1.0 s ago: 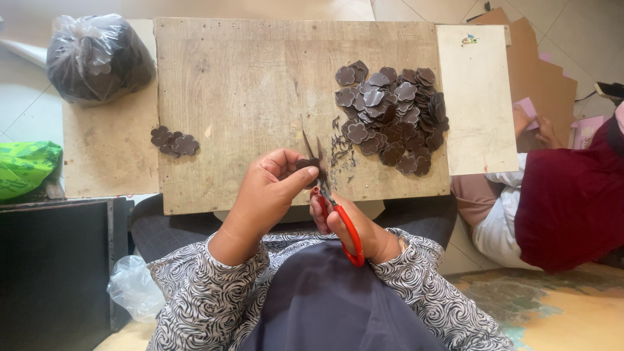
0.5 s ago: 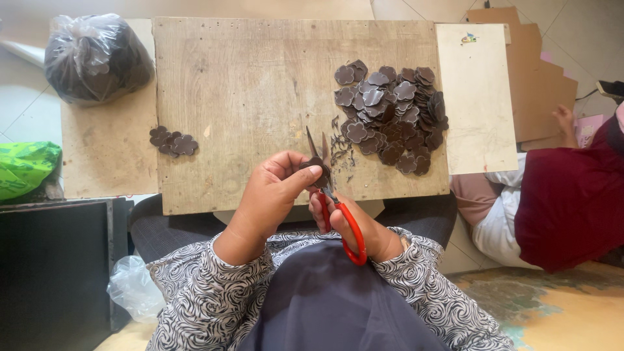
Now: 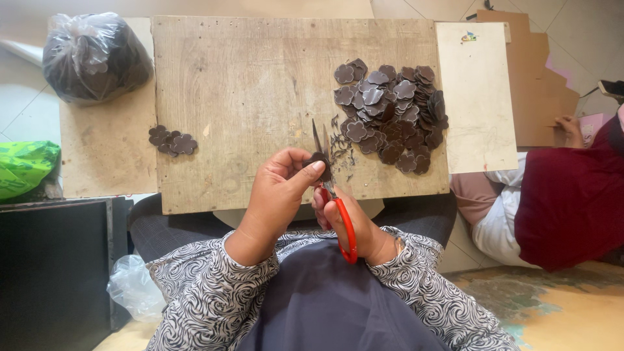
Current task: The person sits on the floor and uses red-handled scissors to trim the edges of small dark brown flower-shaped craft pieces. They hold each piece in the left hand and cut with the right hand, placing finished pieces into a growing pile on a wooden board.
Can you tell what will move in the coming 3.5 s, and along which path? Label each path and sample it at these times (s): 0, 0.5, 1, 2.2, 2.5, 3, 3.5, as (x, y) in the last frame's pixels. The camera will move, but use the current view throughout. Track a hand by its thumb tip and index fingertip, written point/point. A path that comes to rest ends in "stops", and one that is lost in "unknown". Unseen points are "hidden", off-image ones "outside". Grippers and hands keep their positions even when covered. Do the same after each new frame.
dark brown flower-shaped piece: (317, 167) (312, 166) (306, 168) (292, 170) (288, 171) (287, 167) (286, 160)
left hand: (318, 165)/(317, 164) (312, 165)/(312, 159) (307, 161)/(311, 160) (295, 163)/(296, 166) (292, 164)/(293, 167) (288, 161)/(289, 163) (292, 162)/(288, 147)
right hand: (331, 205)/(316, 207) (331, 203)/(320, 210) (325, 201)/(319, 210) (318, 204)/(316, 215) (315, 207)/(318, 215) stops

